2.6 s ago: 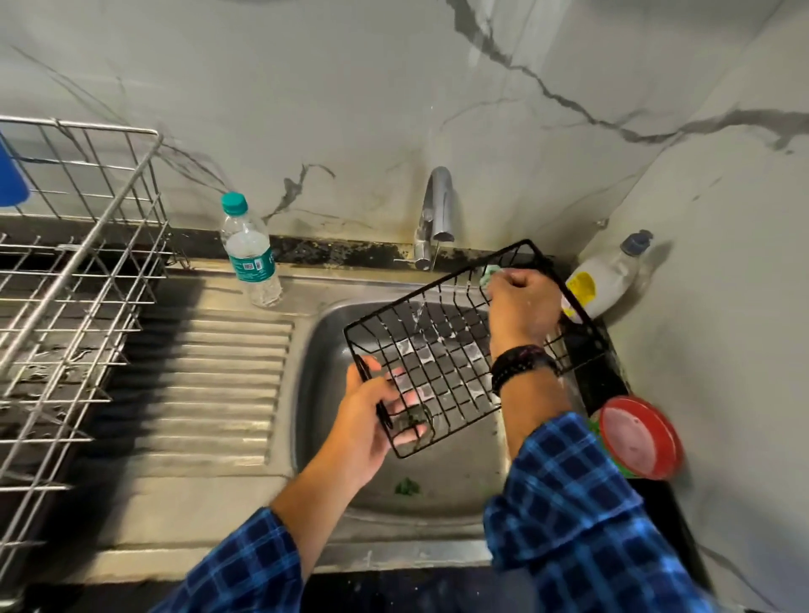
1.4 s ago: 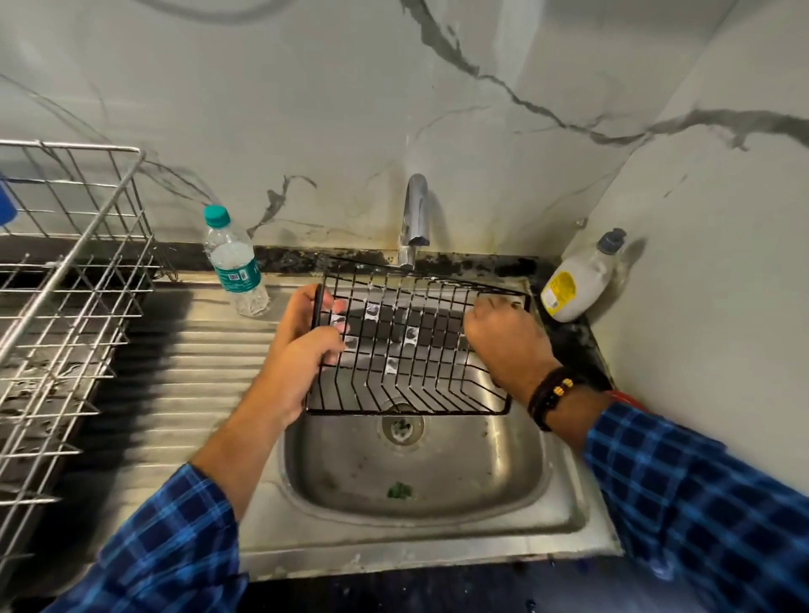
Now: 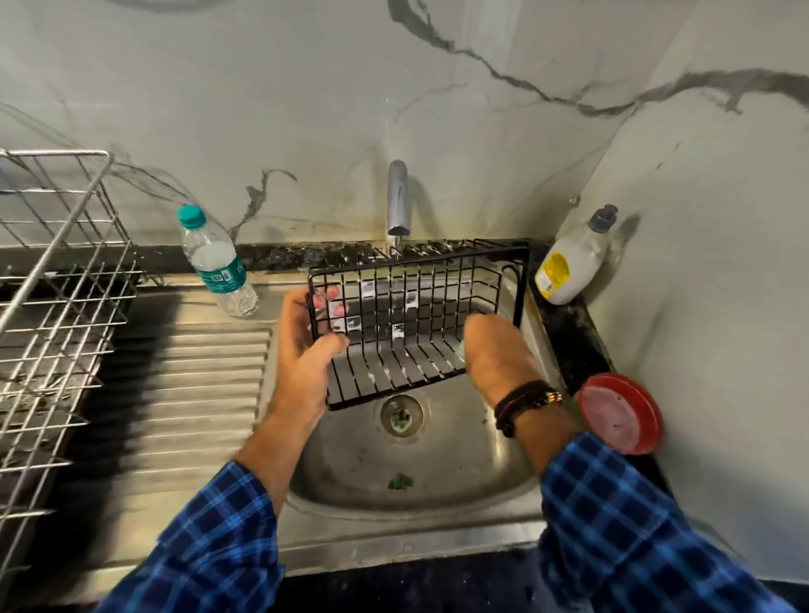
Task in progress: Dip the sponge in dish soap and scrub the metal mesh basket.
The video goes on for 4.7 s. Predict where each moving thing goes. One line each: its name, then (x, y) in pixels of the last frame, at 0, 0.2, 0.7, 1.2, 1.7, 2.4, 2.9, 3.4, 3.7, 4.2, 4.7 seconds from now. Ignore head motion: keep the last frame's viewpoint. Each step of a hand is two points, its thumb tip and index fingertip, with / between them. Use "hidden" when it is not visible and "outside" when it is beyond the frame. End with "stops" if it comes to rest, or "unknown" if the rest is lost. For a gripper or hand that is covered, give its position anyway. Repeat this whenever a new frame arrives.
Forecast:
black wire mesh basket: (411, 322) (414, 311) (441, 326) (438, 320) (416, 319) (419, 327) (438, 335) (416, 339) (422, 340) (404, 358) (413, 349)
small green sponge: (463, 348) (429, 344) (338, 333) (342, 321) (345, 408) (347, 352) (308, 303) (421, 284) (400, 290) (446, 284) (358, 328)
left hand: (345, 343)/(331, 297) (346, 331)/(334, 302) (333, 323)/(377, 330) (322, 324)/(364, 327) (317, 330)/(337, 313) (317, 340)/(358, 345) (329, 335)/(358, 343) (354, 363)/(361, 351) (359, 385)/(344, 334) (345, 390)/(319, 324) (354, 392)/(326, 321)
right hand: (477, 348)/(471, 337) (394, 363)/(388, 361) (353, 340)/(343, 348) (358, 317)/(349, 316) (350, 395)/(349, 393) (359, 340)/(358, 341) (307, 305)/(312, 297) (419, 292)/(432, 282) (391, 300)/(401, 285) (474, 277)/(467, 276) (363, 344)/(359, 338)

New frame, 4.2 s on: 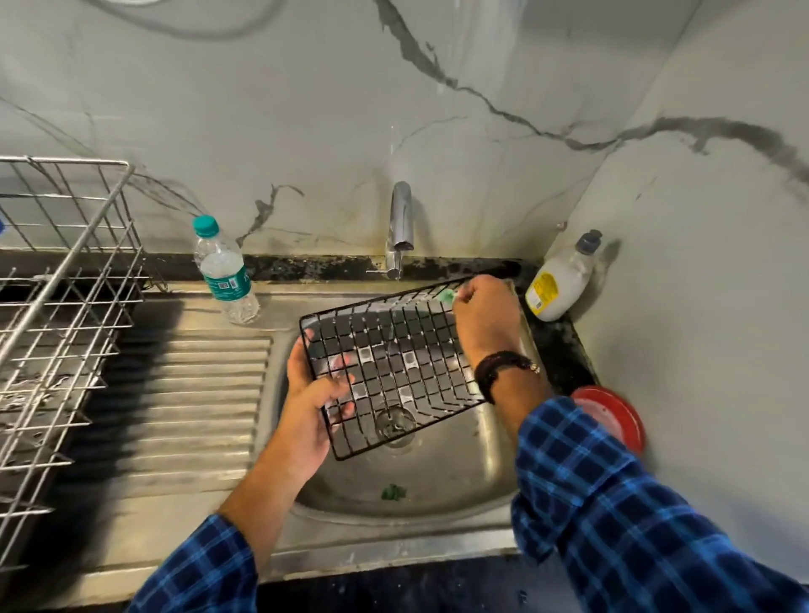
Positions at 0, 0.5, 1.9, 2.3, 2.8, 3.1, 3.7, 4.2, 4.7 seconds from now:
black wire mesh basket: (407, 364) (415, 356) (401, 349) (421, 353) (420, 354) (397, 358) (390, 373) (385, 436) (391, 420)
small green sponge: (446, 297) (363, 336) (456, 367) (378, 395) (409, 373) (429, 358) (471, 328) (455, 385) (460, 381)
left hand: (351, 392)/(326, 330) (359, 395)/(333, 327) (346, 383)/(313, 310) (346, 368)/(334, 302) (347, 369)/(327, 305) (324, 376)/(302, 307) (364, 402)/(363, 319) (334, 483)/(356, 467) (333, 430)/(347, 430)
right hand: (473, 291)/(466, 289) (368, 351)/(363, 345) (466, 349)/(463, 344) (379, 395)/(378, 389) (363, 393)/(359, 387) (458, 377)/(453, 372) (480, 331)/(475, 318) (472, 377)/(455, 376) (468, 367)/(461, 382)

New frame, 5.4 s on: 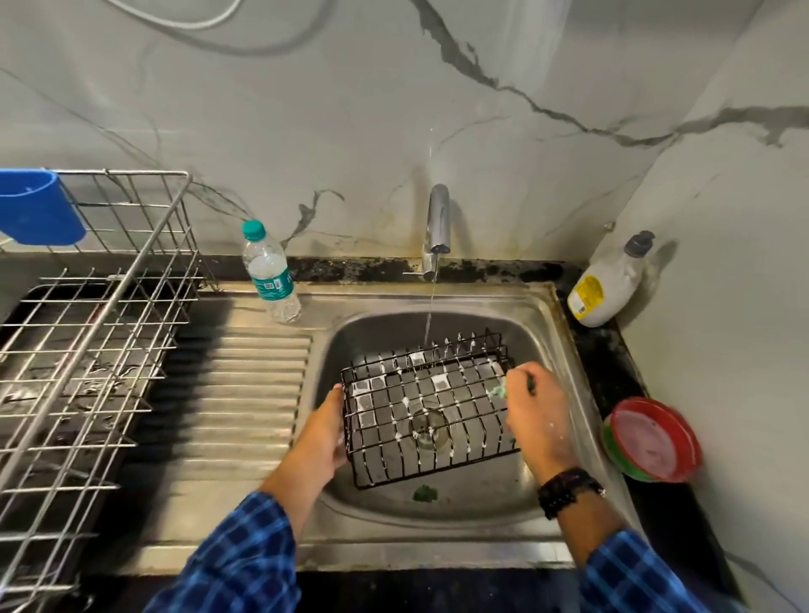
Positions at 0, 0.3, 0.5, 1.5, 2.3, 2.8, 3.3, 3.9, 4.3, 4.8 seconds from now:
black wire mesh basket: (427, 411) (427, 405) (423, 390) (392, 390) (412, 427) (426, 428) (436, 441) (432, 423) (416, 368) (420, 377)
small green sponge: (501, 389) (508, 395) (512, 374) (417, 351) (461, 377) (477, 373) (472, 372) (482, 365) (485, 326) (482, 307)
left hand: (343, 384)/(349, 405) (331, 377)/(349, 405) (327, 364)/(347, 401) (305, 364)/(326, 400) (328, 380)/(345, 418) (339, 382)/(352, 379) (329, 409)/(339, 407) (336, 378)/(360, 387) (329, 335)/(345, 353) (341, 340)/(359, 355)
right hand: (514, 378)/(509, 392) (519, 376)/(512, 393) (519, 360)/(518, 367) (416, 348)/(411, 344) (470, 375)/(466, 391) (486, 368)/(488, 387) (484, 372)/(478, 379) (492, 361)/(490, 378) (490, 311)/(487, 315) (479, 297)/(477, 295)

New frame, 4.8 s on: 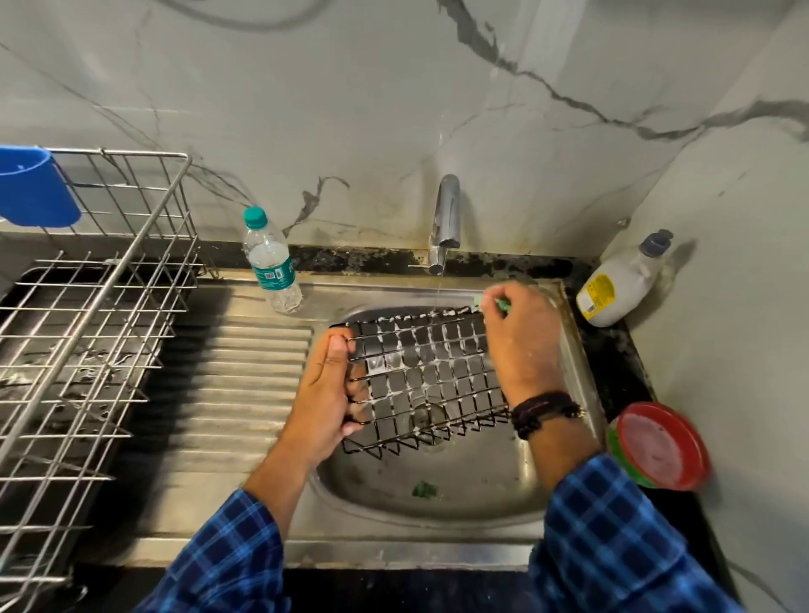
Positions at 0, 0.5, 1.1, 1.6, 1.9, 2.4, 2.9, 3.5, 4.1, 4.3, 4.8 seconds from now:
black wire mesh basket: (423, 377) (421, 375) (403, 350) (404, 344) (418, 351) (426, 332) (415, 343) (412, 358) (413, 361) (411, 356) (414, 366)
small green sponge: (490, 305) (468, 324) (508, 305) (450, 354) (434, 336) (405, 354) (475, 268) (472, 307) (496, 287) (511, 290) (506, 281)
left hand: (343, 337)/(361, 352) (363, 343)/(380, 352) (309, 323)/(331, 335) (315, 353)/(329, 359) (338, 377)/(343, 381) (345, 363)/(353, 363) (339, 373)/(345, 378) (333, 387)/(341, 388) (328, 389)/(337, 388) (326, 371)/(329, 378) (322, 377)/(328, 383)
right hand: (487, 294)/(485, 293) (469, 306)/(461, 303) (514, 301)/(513, 295) (459, 361)/(451, 352) (434, 370)/(425, 356) (432, 377)/(413, 357) (490, 287)/(492, 261) (495, 300)/(490, 298) (507, 280)/(495, 258) (518, 294)/(511, 278) (512, 279)/(504, 269)

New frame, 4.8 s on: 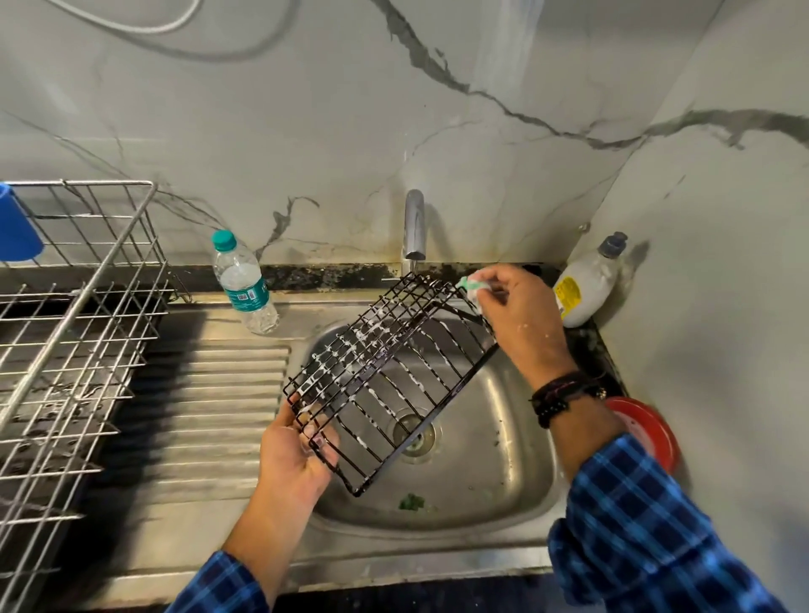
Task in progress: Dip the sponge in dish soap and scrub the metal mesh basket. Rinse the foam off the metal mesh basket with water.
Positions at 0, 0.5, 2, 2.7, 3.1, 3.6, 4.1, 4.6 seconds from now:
black wire mesh basket: (389, 377) (391, 379) (408, 399) (405, 336) (400, 323) (415, 317) (401, 354) (404, 355)
small green sponge: (473, 288) (557, 344) (631, 447) stops
left hand: (299, 395)/(303, 399) (301, 393)/(303, 402) (321, 339)/(343, 355) (345, 293)/(358, 316) (334, 274)/(341, 282) (339, 275)/(349, 300) (350, 298)/(349, 305) (352, 302)/(354, 307)
right hand: (478, 286)/(469, 277) (566, 335)/(566, 321) (491, 368)/(487, 371) (452, 315)/(480, 303) (439, 297)/(482, 280) (405, 295)/(440, 274) (403, 314)/(410, 304) (394, 321)/(393, 303)

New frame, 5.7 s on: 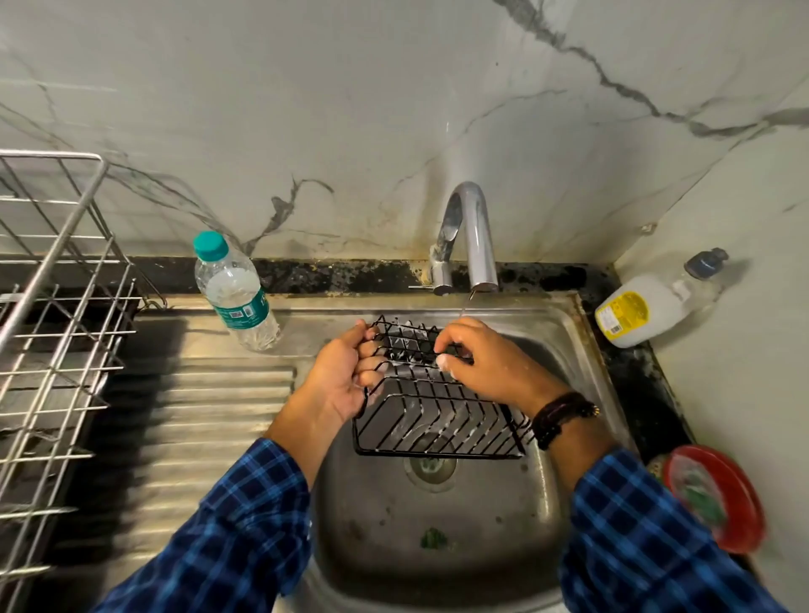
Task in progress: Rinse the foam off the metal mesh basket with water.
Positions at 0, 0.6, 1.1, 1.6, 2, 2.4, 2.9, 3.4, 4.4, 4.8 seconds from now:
black wire mesh basket: (440, 394) (456, 405) (456, 414) (443, 411) (441, 408) (439, 410) (438, 395) (423, 403) (438, 389) (436, 400)
left hand: (365, 325)/(367, 338) (386, 337)/(407, 348) (393, 352)/(390, 342) (364, 359)/(375, 349) (379, 366)/(345, 351) (499, 384)/(503, 349) (436, 350)/(445, 332) (443, 343)/(452, 328) (436, 334)/(436, 331) (440, 325)/(444, 338)
right hand: (440, 358)/(437, 351) (427, 385)/(410, 369) (434, 364)/(414, 354) (465, 360)/(473, 348) (503, 376)/(503, 378) (494, 372)/(491, 371) (511, 376)/(494, 354) (485, 365)/(459, 335) (473, 321)/(449, 308) (449, 323)/(455, 304)

